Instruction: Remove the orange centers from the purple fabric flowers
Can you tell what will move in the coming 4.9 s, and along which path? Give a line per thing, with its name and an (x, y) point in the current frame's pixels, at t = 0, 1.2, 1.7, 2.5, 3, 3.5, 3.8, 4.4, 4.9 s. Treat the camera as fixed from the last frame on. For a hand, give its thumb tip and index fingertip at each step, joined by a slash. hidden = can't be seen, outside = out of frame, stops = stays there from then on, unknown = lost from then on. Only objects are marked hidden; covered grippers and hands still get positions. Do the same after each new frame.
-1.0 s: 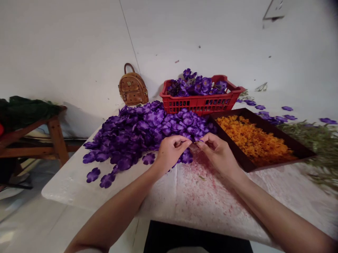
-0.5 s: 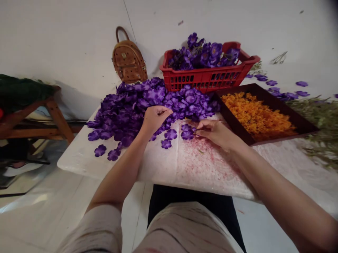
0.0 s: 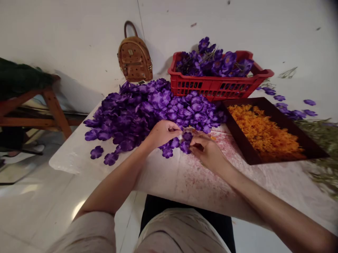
purple fabric flower sprig with orange center: (186, 143) (194, 137) (197, 141) (198, 144) (200, 146) (197, 148) (197, 148) (201, 140) (201, 141)
purple fabric petal layer: (174, 143) (200, 129) (213, 128) (214, 128) (217, 129) (214, 129) (214, 128) (214, 127) (216, 126)
left hand: (182, 134)/(180, 136) (198, 129)/(189, 138) (207, 129)/(202, 133) (206, 128)/(207, 128) (209, 129)/(207, 133) (214, 128)/(204, 133) (210, 129)/(207, 132) (201, 127)/(206, 122) (204, 128)/(202, 125)
right hand: (192, 148)/(191, 150) (205, 127)/(209, 133) (218, 127)/(219, 132) (219, 126)/(222, 133) (221, 123)/(220, 133) (205, 136)/(210, 132) (215, 130)/(215, 134) (214, 129)/(217, 136) (219, 127)/(222, 136)

